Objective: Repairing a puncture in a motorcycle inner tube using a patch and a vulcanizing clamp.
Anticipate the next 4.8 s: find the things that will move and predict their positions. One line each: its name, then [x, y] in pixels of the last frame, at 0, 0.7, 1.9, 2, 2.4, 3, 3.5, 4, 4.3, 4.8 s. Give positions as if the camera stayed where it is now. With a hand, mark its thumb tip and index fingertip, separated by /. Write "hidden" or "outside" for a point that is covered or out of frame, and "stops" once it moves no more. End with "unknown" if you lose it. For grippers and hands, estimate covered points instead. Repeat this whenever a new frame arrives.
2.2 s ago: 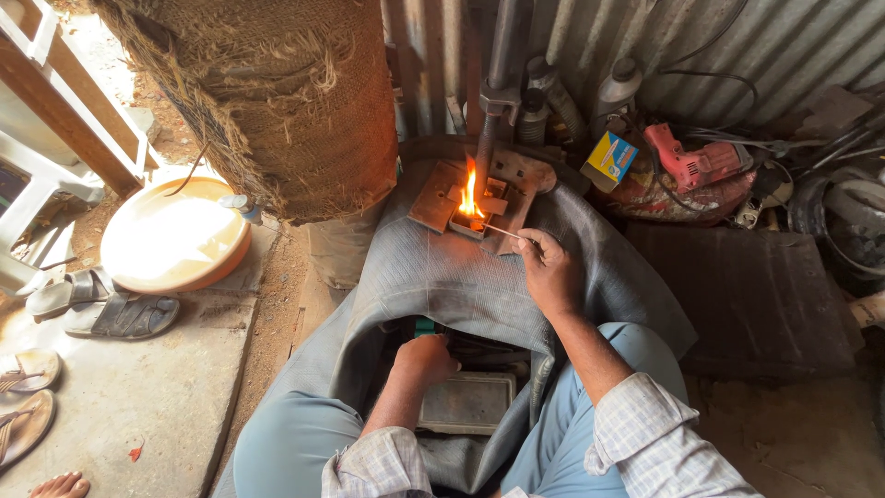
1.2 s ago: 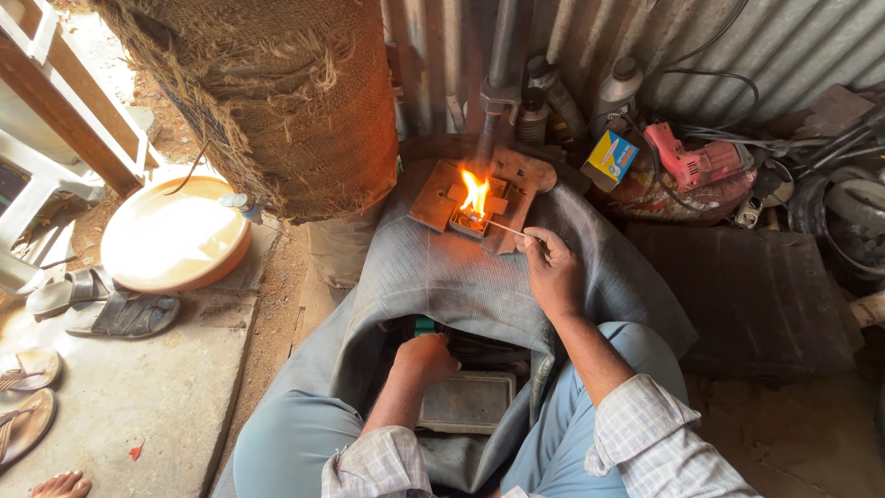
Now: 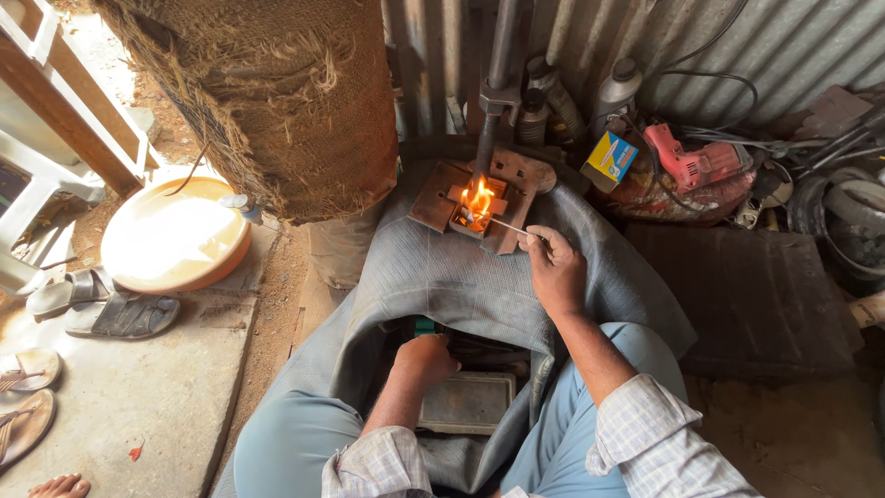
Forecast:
thin metal rod: [509, 227] [509, 227] [503, 230] [501, 231] [503, 232] [494, 234] [499, 231] [526, 188] [513, 189] [515, 188]
right hand: [529, 236]/[527, 231] [530, 239]/[529, 233] [518, 240]/[518, 233] [518, 242]/[517, 234] [519, 242]/[518, 235] [505, 241]/[506, 236] [516, 243]/[514, 233] [551, 190]/[548, 185] [529, 183]/[526, 181] [529, 184]/[525, 182]

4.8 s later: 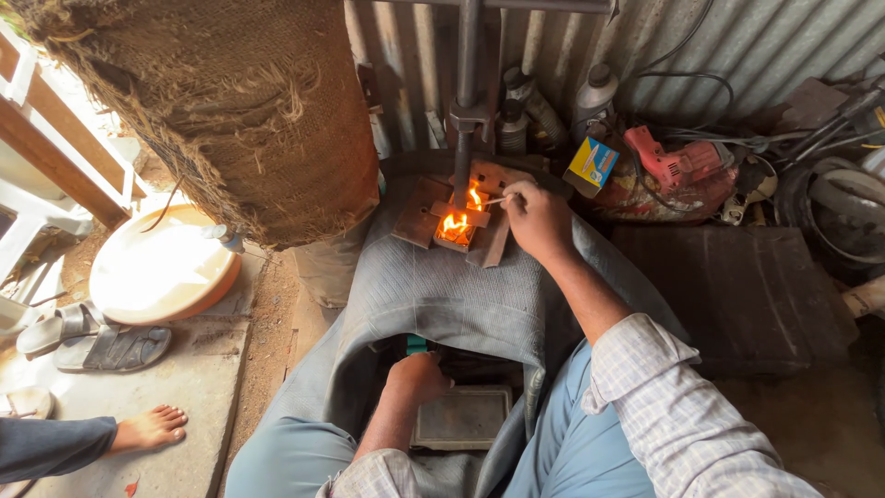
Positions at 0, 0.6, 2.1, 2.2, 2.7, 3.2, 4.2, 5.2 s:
thin metal rod: [496, 201] [499, 199] [494, 193] [497, 193] [489, 197] [496, 200] [480, 198] [482, 238]
right hand: [510, 195]/[506, 193] [516, 192]/[516, 190] [506, 188]/[507, 184] [511, 186]/[510, 184] [503, 193]/[502, 190] [509, 186]/[510, 183] [495, 187]/[493, 186] [503, 226]/[501, 227]

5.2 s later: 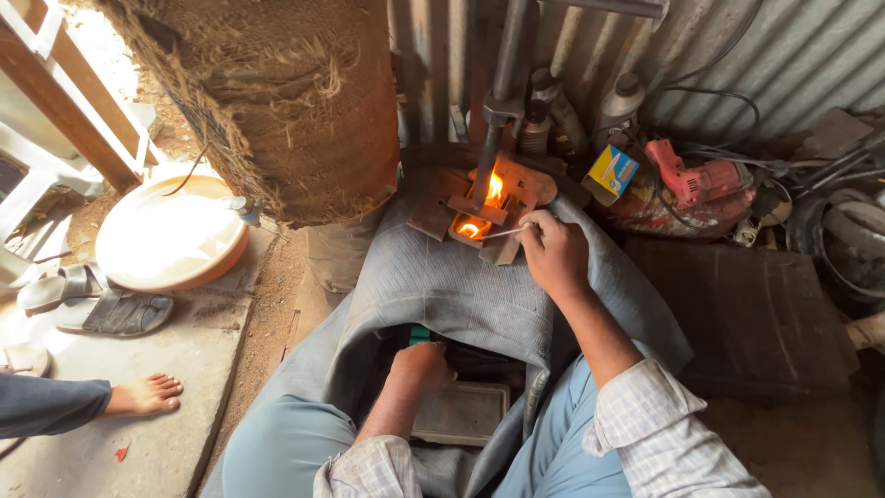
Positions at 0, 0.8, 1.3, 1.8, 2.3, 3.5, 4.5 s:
thin metal rod: [502, 232] [501, 229] [525, 226] [576, 76] [545, 32] hidden hidden
vulcanizing clamp screw with T-handle: [507, 55] [507, 55] [507, 55] [507, 55] [503, 49] [507, 103] hidden
left hand: [450, 374]/[440, 351] [448, 373]/[440, 350] [452, 373]/[441, 345] [449, 374]/[437, 343] [447, 373]/[437, 345] [382, 442]/[370, 404] outside
right hand: [525, 222]/[522, 223] [520, 223]/[519, 221] [557, 238]/[552, 233] [614, 77]/[605, 71] outside/[568, 9] [476, 416]/[481, 401] [439, 484]/[453, 475]

